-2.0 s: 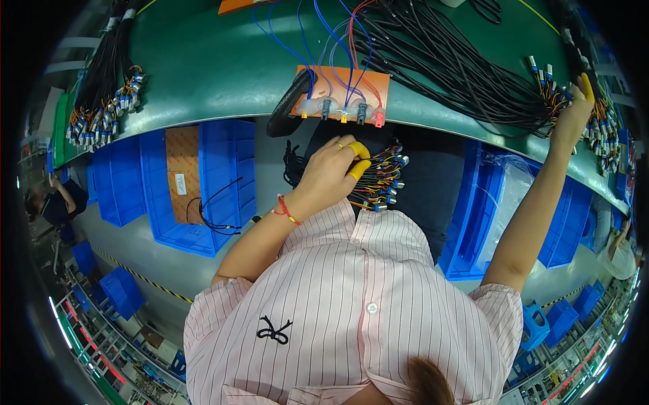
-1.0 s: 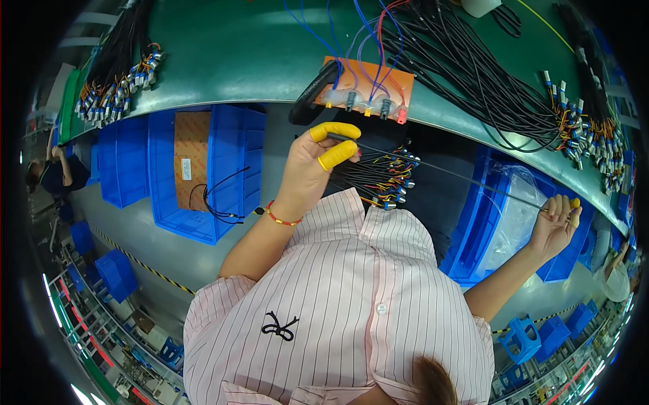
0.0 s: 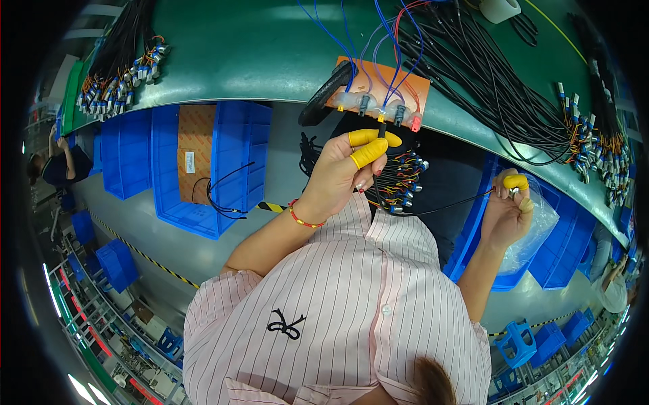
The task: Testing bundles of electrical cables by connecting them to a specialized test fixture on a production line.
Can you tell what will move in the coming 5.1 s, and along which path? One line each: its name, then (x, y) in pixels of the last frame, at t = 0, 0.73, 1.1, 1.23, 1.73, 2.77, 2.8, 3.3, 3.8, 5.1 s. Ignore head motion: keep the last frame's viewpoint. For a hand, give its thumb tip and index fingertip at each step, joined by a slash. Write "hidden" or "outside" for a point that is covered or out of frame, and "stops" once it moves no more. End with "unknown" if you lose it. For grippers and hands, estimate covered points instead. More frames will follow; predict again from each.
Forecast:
black cable with connectors: (418, 214) (409, 233) (413, 226) (416, 219) (430, 226) hidden hidden hidden hidden hidden
large bundle of black cables: (497, 93) (497, 93) (497, 93) (497, 93) (497, 93) (516, 107) (516, 105) (505, 80) stops
left hand: (375, 143)/(393, 143) (366, 134)/(384, 136) (371, 131)/(391, 134) (371, 123)/(391, 133) (379, 143)/(392, 158) (503, 126)/(513, 92) (505, 124)/(514, 90) (464, 182)/(477, 161) (364, 169)/(364, 155) (363, 140)/(387, 142)
right hand: (526, 196)/(512, 184) (523, 192)/(506, 175) (525, 193)/(510, 188) (528, 200)/(516, 202) (542, 213)/(534, 212) (585, 140)/(584, 126) (580, 131)/(582, 119) (594, 134)/(599, 127) (393, 166)/(398, 154) (545, 213)/(542, 212)

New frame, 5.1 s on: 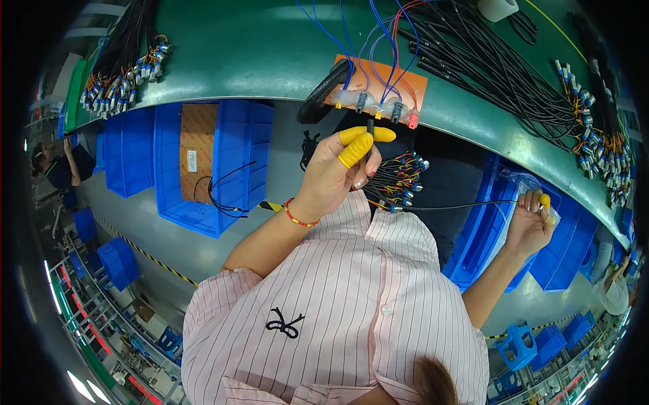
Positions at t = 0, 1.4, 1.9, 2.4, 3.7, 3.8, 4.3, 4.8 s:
black cable with connectors: (431, 209) (421, 214) (430, 214) (488, 207) hidden hidden hidden hidden
black cable with connectors: hidden hidden hidden hidden (405, 178) (401, 167) (448, 176) (432, 202)
left hand: (362, 137)/(386, 140) (370, 119)/(389, 134) (374, 120)/(389, 134) (442, 135)/(453, 118) (386, 177)/(392, 167) (373, 167)/(380, 157) (345, 146)/(362, 132) (365, 140)/(387, 137)
right hand: (546, 213)/(542, 212) (538, 203)/(531, 201) (550, 211)/(543, 210) (592, 228)/(592, 217) (424, 194)/(424, 177) (462, 197)/(460, 184) (569, 221)/(566, 207) (550, 212)/(543, 209)

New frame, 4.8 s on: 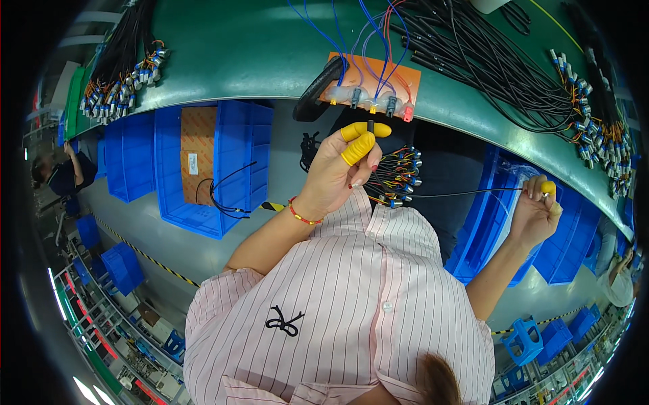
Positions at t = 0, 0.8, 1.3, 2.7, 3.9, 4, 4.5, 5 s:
black cable with connectors: (431, 195) (424, 214) (420, 211) (511, 156) hidden hidden hidden hidden
black cable with connectors: hidden hidden hidden hidden (401, 175) (416, 159) (449, 163) (435, 188)
left hand: (361, 135)/(384, 132) (359, 129)/(378, 131) (360, 121)/(379, 127) (445, 141)/(460, 116) (382, 177)/(390, 165) (366, 164)/(376, 152) (356, 135)/(374, 122) (369, 135)/(389, 134)
right hand: (551, 202)/(544, 200) (542, 188)/(527, 179) (540, 185)/(527, 177) (607, 180)/(609, 162) (439, 193)/(435, 182) (500, 191)/(493, 179) (563, 214)/(560, 199) (546, 198)/(539, 201)

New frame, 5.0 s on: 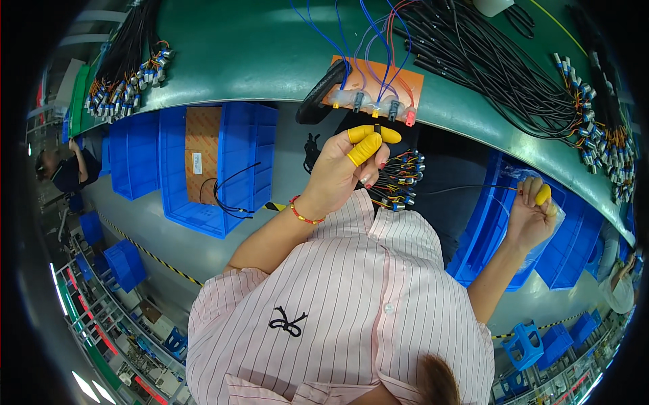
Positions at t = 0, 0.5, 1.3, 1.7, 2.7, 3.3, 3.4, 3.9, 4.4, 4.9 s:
black cable with connectors: (436, 192) (429, 180) (424, 202) (430, 212) (492, 131) (487, 130) stops
black cable with connectors: hidden hidden hidden hidden hidden hidden hidden (457, 155) (452, 186) (429, 195)
left hand: (371, 138)/(391, 137) (374, 132)/(378, 127) (372, 118)/(391, 134) (372, 125)/(386, 144) (384, 171)/(388, 160) (387, 186)/(383, 178) (391, 187)/(389, 178) (367, 158)/(380, 145) (347, 136)/(374, 132) (361, 136)/(382, 139)
right hand: (548, 204)/(541, 206) (539, 192)/(529, 194) (540, 194)/(530, 200) (545, 205)/(536, 209) (604, 143)/(599, 125) (576, 107)/(581, 92) (546, 133)/(547, 111) (555, 212)/(554, 193) (568, 213)/(564, 202) (536, 202)/(527, 195)

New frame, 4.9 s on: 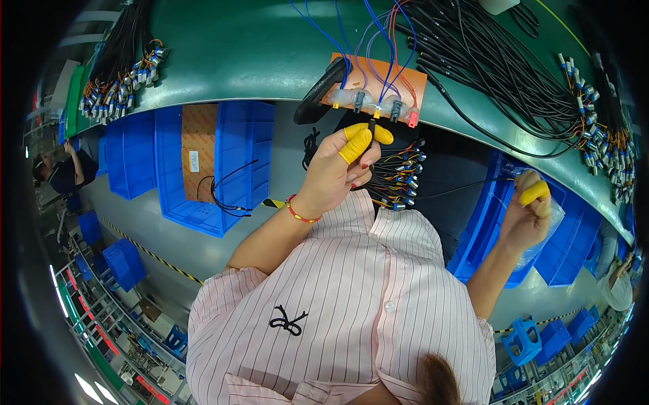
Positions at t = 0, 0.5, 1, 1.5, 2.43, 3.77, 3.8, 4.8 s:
black cable with connectors: (431, 196) (428, 220) (437, 242) (433, 225) (526, 168) hidden hidden hidden
black cable with connectors: hidden hidden hidden hidden hidden (417, 176) (415, 173) (431, 204)
left hand: (361, 136)/(383, 139) (362, 130)/(377, 141) (362, 128)/(373, 134) (372, 114)/(392, 133) (468, 97)/(466, 55) (401, 183)/(403, 167) (394, 178)/(397, 163) (363, 139)/(384, 134)
right hand: (538, 204)/(528, 197) (498, 131)/(496, 115) (543, 201)/(532, 167) (558, 233)/(553, 230) (610, 231)/(612, 224) (439, 194)/(439, 173) (459, 195)/(458, 177) (550, 210)/(543, 215)

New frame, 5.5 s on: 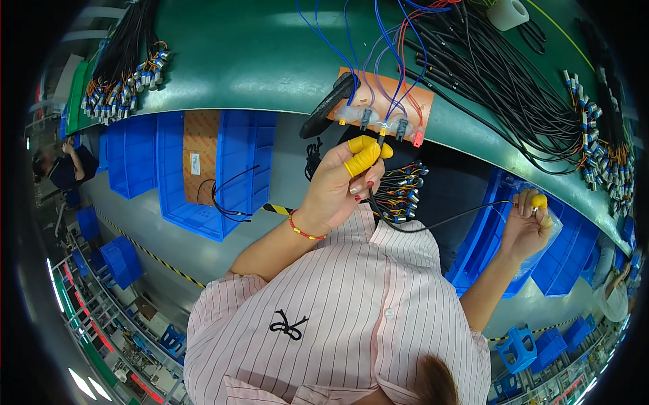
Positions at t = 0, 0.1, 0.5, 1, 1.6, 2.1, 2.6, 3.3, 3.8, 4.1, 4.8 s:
black cable with connectors: (421, 230) (420, 236) (423, 228) (438, 234) (533, 188) (497, 137) hidden hidden hidden hidden hidden
black cable with connectors: hidden hidden hidden hidden hidden hidden (391, 190) (442, 186) (436, 228) (435, 225) (427, 234)
left hand: (368, 149)/(386, 151) (366, 148)/(385, 149) (372, 136)/(392, 149) (385, 161)/(393, 182) (465, 112)/(454, 59) (377, 178)/(380, 168) (397, 198)/(397, 187) (330, 151)/(350, 137) (365, 154)/(388, 155) (374, 150)/(392, 154) (377, 168)/(392, 176)
right hand: (545, 213)/(535, 212) (544, 213)/(534, 210) (551, 221)/(538, 226) (555, 239)/(545, 243) (604, 247)/(604, 241) (609, 171)/(607, 149) (433, 204)/(439, 171) (565, 233)/(562, 217) (556, 230)/(552, 226) (554, 225)/(545, 228) (555, 219)/(547, 222)

